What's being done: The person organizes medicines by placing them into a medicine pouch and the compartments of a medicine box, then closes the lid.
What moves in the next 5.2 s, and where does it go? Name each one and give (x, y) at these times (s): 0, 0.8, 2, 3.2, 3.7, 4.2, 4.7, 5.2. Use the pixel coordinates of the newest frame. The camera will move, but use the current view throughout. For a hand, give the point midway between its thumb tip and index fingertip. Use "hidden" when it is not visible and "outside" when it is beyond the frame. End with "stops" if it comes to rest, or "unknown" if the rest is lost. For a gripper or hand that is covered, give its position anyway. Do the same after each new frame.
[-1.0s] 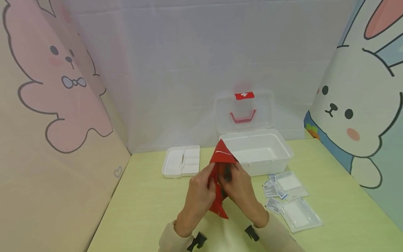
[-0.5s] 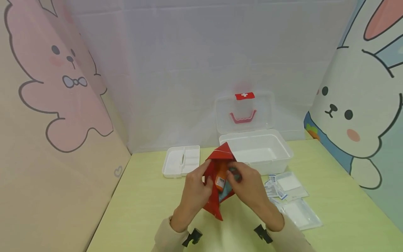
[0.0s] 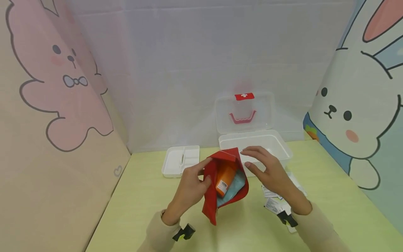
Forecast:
red zippered medicine pouch: (224, 182) (231, 191) (236, 182) (246, 155) (241, 156) (237, 155) (231, 152) (233, 148)
left hand: (212, 167) (220, 172) (210, 164) (207, 167) (206, 160) (203, 158) (203, 158) (208, 161)
right hand: (243, 160) (242, 165) (258, 150) (288, 132) (283, 135) (277, 130) (241, 156) (213, 167)

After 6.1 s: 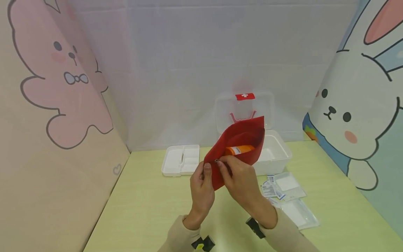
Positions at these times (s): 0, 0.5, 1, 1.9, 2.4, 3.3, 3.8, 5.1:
red zippered medicine pouch: (236, 148) (241, 152) (233, 153) (222, 160) (220, 160) (234, 162) (246, 156) (257, 135)
left hand: (212, 162) (211, 162) (207, 163) (190, 163) (185, 159) (195, 156) (207, 150) (226, 130)
right hand: (216, 164) (218, 165) (233, 160) (263, 147) (269, 148) (269, 147) (281, 140) (289, 121)

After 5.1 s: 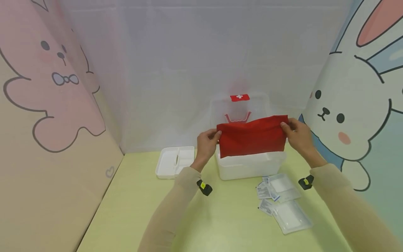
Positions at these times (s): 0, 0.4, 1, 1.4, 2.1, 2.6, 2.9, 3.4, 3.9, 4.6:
red zippered medicine pouch: (252, 137) (250, 145) (247, 149) (246, 148) (245, 147) (241, 152) stops
left hand: (221, 132) (220, 139) (220, 147) (221, 149) (219, 147) (216, 145) (215, 145) (206, 141) (183, 139) (161, 146)
right hand: (283, 122) (277, 131) (273, 142) (272, 147) (272, 144) (274, 144) (273, 145) (274, 138) (255, 129) (201, 142)

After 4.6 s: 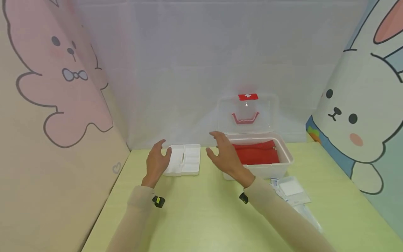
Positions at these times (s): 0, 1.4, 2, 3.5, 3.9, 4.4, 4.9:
white compartment tray: (183, 160) (183, 161) (181, 154) (217, 149) (226, 162) (230, 190) (232, 207)
left hand: (167, 144) (163, 164) (160, 161) (190, 159) (198, 171) (202, 201) (206, 219)
right hand: (209, 141) (199, 167) (198, 163) (249, 163) (256, 173) (257, 203) (259, 222)

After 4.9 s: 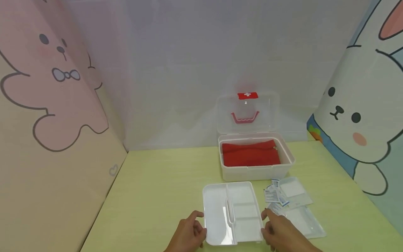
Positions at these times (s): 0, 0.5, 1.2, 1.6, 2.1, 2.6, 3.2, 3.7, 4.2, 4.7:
left hand: (205, 224) (206, 228) (207, 223) (205, 220) (228, 239) (231, 242) (221, 245) (209, 232) (205, 222) (206, 207)
right hand: (260, 227) (258, 231) (257, 227) (257, 217) (246, 191) (234, 187) (240, 190) (249, 197) (255, 207) (256, 214)

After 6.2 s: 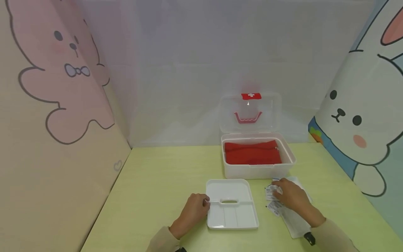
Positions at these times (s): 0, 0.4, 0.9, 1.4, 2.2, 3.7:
small alcohol wipe packet: (271, 193) (271, 193) (271, 192) (264, 182) (224, 208) (217, 220)
right hand: (272, 190) (273, 195) (274, 190) (267, 180) (227, 205) (218, 213)

